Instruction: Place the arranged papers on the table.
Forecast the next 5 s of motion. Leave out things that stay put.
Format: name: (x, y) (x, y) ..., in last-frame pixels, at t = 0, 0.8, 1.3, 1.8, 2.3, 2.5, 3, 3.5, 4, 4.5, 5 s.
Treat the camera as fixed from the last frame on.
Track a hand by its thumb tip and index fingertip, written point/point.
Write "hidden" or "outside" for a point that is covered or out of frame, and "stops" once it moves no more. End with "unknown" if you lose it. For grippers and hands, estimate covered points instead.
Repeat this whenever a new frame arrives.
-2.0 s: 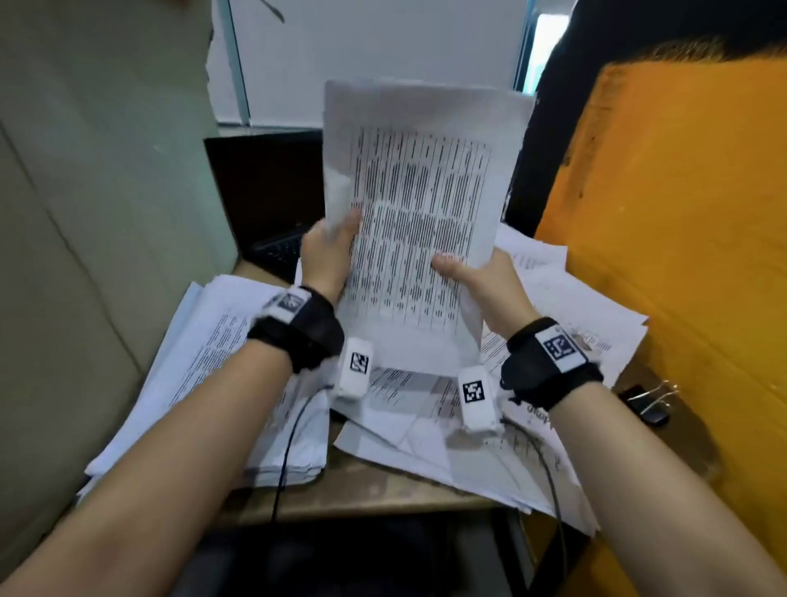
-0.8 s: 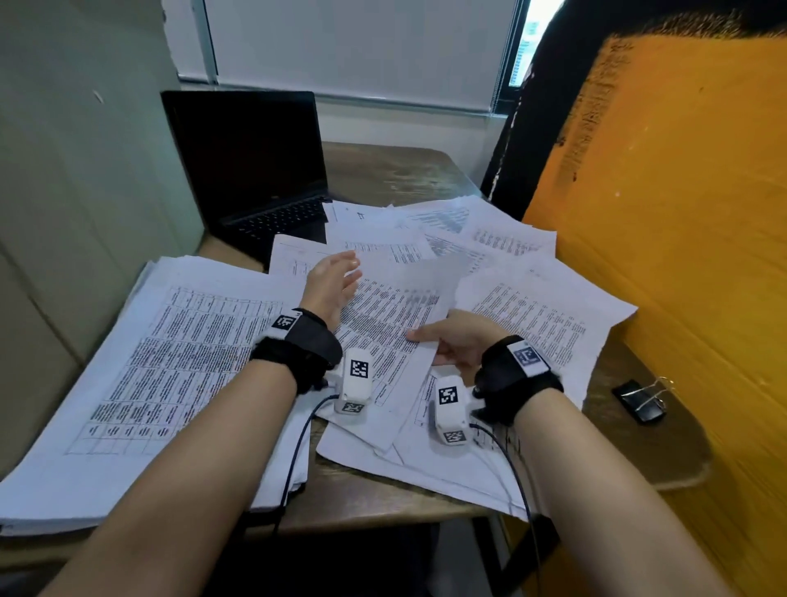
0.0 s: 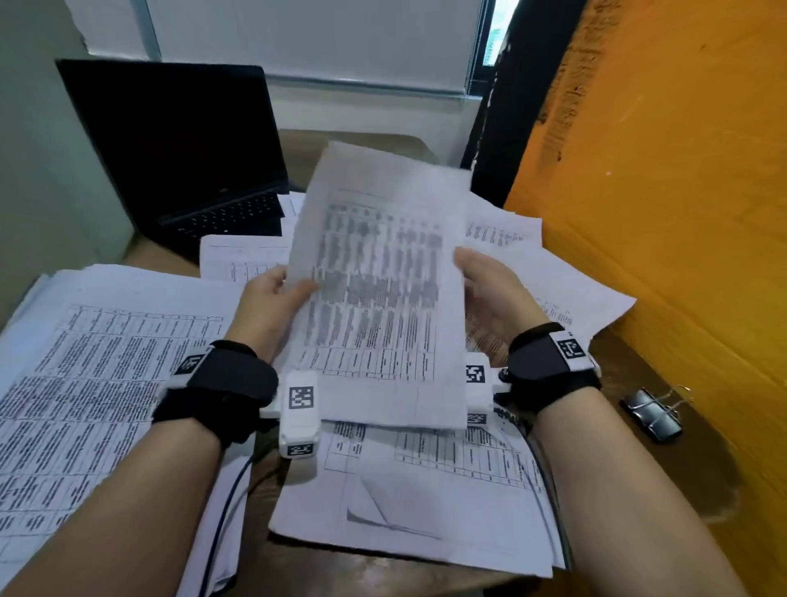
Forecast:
bundle of printed papers: (379, 289) (309, 233) (378, 267) (366, 258) (377, 294) (382, 298) (383, 312) (391, 311) (391, 323) (359, 270) (370, 293)
left hand: (316, 281)/(318, 275) (273, 279)/(272, 258) (310, 275)/(323, 272) (303, 277)/(311, 270) (317, 297)/(320, 285) (330, 303)/(334, 289) (321, 300)/(326, 303) (326, 302)/(333, 308) (339, 312)/(332, 307) (298, 284)/(299, 277) (305, 295)/(294, 277)
right hand: (453, 255)/(440, 260) (530, 326)/(585, 303) (496, 254)/(482, 243) (480, 248)/(469, 276) (531, 271)/(530, 267) (486, 308)/(478, 303) (619, 259)/(617, 261) (454, 321)/(455, 310) (440, 311)/(455, 323) (462, 291)/(460, 296) (501, 254)/(500, 261)

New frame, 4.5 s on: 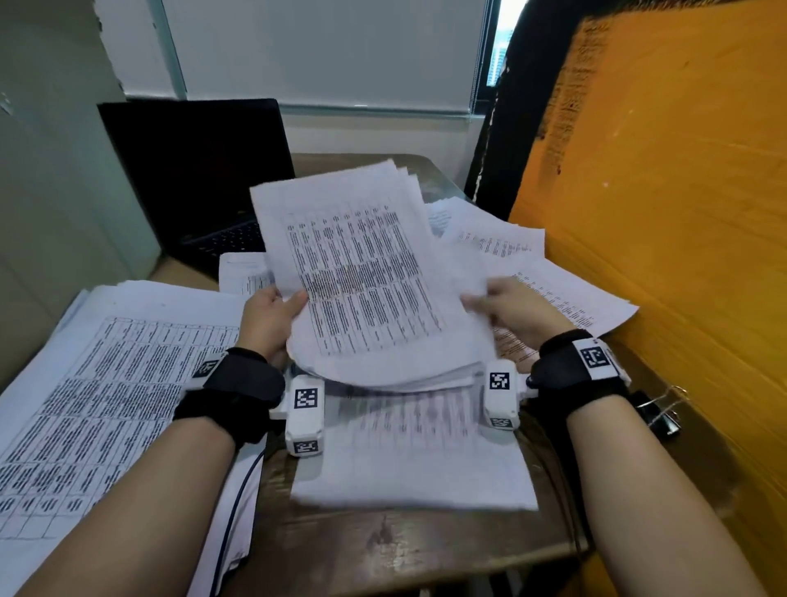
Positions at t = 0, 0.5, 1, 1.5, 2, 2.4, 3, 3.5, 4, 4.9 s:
bundle of printed papers: (363, 281) (373, 302) (372, 293) (385, 313) (383, 307) (375, 298) (399, 313) (412, 239) (413, 226) (318, 255)
left hand: (307, 295)/(308, 288) (314, 305)/(303, 289) (325, 309)/(314, 303) (318, 284)/(314, 301) (333, 324)/(315, 302) (326, 322)/(313, 296) (324, 285)/(323, 301) (345, 251)/(338, 231) (331, 110)/(297, 113) (188, 121)/(148, 106)
right hand: (462, 299)/(460, 304) (497, 264)/(498, 270) (597, 246)/(599, 244) (440, 323)/(436, 319) (558, 301)/(622, 290) (546, 285)/(544, 270) (446, 296)/(456, 302) (446, 280)/(442, 271) (463, 179)/(471, 156) (370, 255)/(374, 243)

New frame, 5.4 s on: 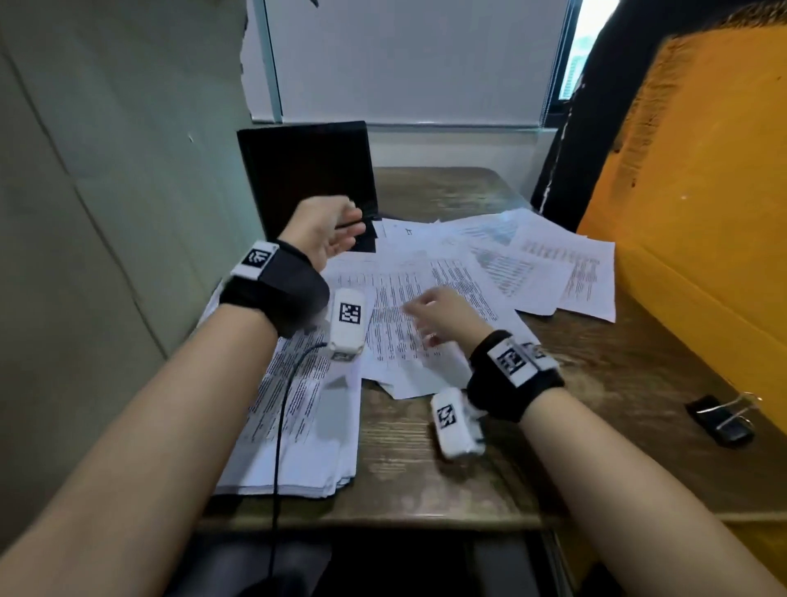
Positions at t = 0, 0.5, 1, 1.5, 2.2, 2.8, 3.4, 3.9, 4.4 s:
bundle of printed papers: (412, 308) (431, 267) (455, 231) (440, 245) (414, 270) (435, 278) (408, 269) (416, 283) (408, 282)
left hand: (351, 207)/(357, 206) (379, 249)/(383, 251) (415, 283)/(393, 297) (406, 296)/(407, 288) (382, 319)/(388, 280) (386, 282)/(400, 291) (381, 286)/(378, 273) (382, 309)/(382, 289) (380, 306)/(386, 283)
right hand: (402, 306)/(413, 321) (470, 274)/(471, 280) (508, 246)/(502, 257) (512, 264)/(510, 276) (626, 270)/(619, 268) (506, 302)/(498, 302) (510, 308)/(523, 298) (537, 297)/(530, 297) (492, 267)/(492, 282)

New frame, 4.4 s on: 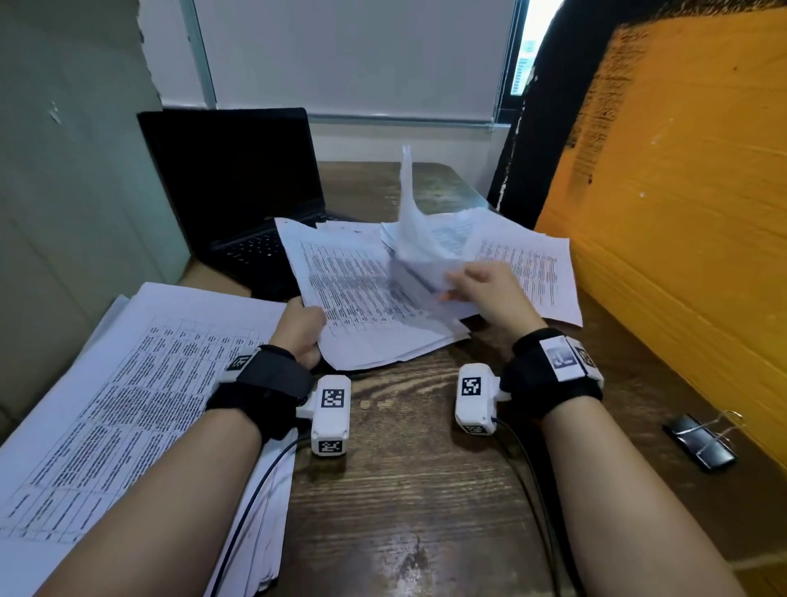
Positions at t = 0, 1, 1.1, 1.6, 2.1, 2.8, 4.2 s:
bundle of printed papers: (357, 293) (390, 310) (387, 311) (384, 305) (375, 295) (271, 257) (388, 312)
left hand: (324, 323)/(331, 295) (337, 319)/(333, 308) (329, 323)/(326, 306) (330, 317)/(331, 302) (333, 314)/(323, 288) (275, 299)/(257, 292) (339, 330)/(324, 304)
right hand: (450, 274)/(451, 292) (580, 274)/(567, 273) (557, 270)/(550, 271) (478, 329)/(472, 327) (472, 314)/(460, 303) (423, 281)/(453, 278) (500, 273)/(506, 269)

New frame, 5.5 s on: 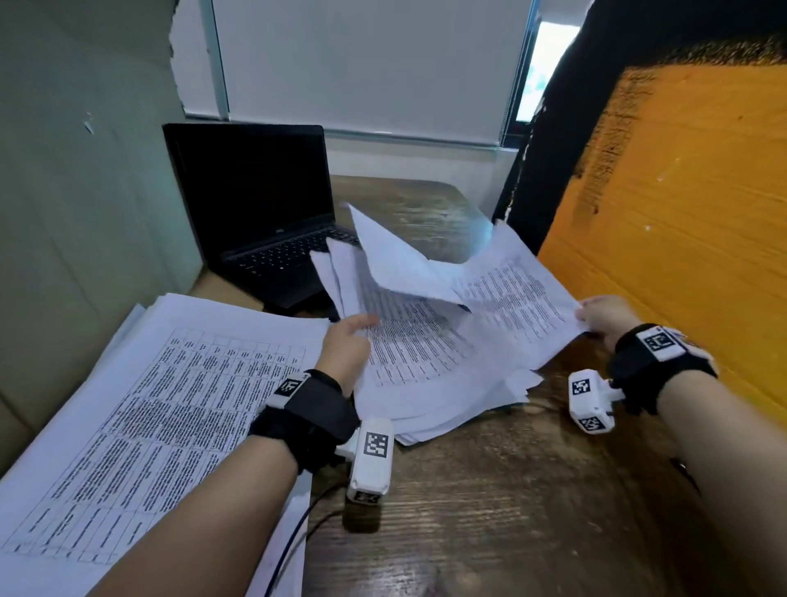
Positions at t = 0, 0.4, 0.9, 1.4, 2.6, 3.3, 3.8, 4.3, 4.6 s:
bundle of printed papers: (421, 345) (414, 346) (420, 351) (398, 331) (468, 314) (531, 231) (472, 258) (473, 294) (511, 264)
left hand: (356, 352)/(377, 317) (350, 352)/(371, 323) (336, 292)/(371, 306) (365, 335)/(362, 338) (392, 305)/(401, 267) (436, 111)/(444, 96) (422, 234)/(411, 258) (360, 278)/(364, 267) (400, 227)/(400, 208)
right hand: (578, 318)/(576, 312) (653, 203)/(653, 200) (487, 321)/(485, 317) (452, 320)/(475, 324) (519, 318)/(515, 320) (584, 153)/(604, 136) (520, 267)/(522, 261) (593, 337)/(573, 315) (593, 290)/(589, 265)

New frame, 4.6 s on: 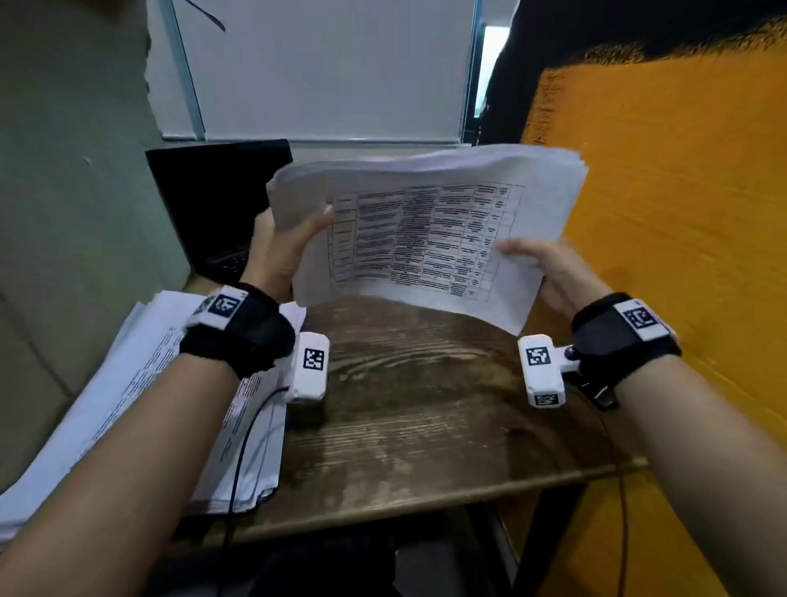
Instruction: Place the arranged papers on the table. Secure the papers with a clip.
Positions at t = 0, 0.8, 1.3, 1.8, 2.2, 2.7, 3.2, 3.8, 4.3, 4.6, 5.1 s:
bundle of printed papers: (148, 375) (148, 375) (148, 375) (221, 407) (338, 410) hidden hidden hidden hidden hidden hidden
bundle of printed papers: (422, 236) (375, 231) (383, 347) (417, 337) (489, 220) (392, 345) (390, 349) (379, 368) hidden hidden hidden
thick stack of printed papers: (141, 391) (141, 391) (141, 391) (221, 421) (334, 435) (375, 479) (375, 479) (375, 479) (375, 479) (363, 416) (330, 398)
printed paper sheet: hidden hidden hidden hidden (140, 395) (140, 395) (205, 405) (290, 168) (368, 365) hidden hidden
left hand: (331, 215)/(328, 200) (299, 249)/(293, 246) (208, 335)/(157, 312) (220, 381)/(204, 394) (316, 372)/(306, 371) (232, 344)/(214, 334) (190, 379)/(164, 379) (208, 126)/(207, 116) (313, 332)/(296, 331) (305, 334)/(285, 342) (308, 310)/(313, 271)
right hand: (490, 252)/(490, 234) (451, 265)/(462, 279) (432, 354)/(427, 349) (473, 346)/(458, 340) (468, 287)/(468, 287) (450, 340)/(439, 338) (443, 335)/(437, 338) (457, 407)/(434, 360) (471, 345)/(469, 360) (427, 354)/(433, 365) (422, 297)/(450, 237)

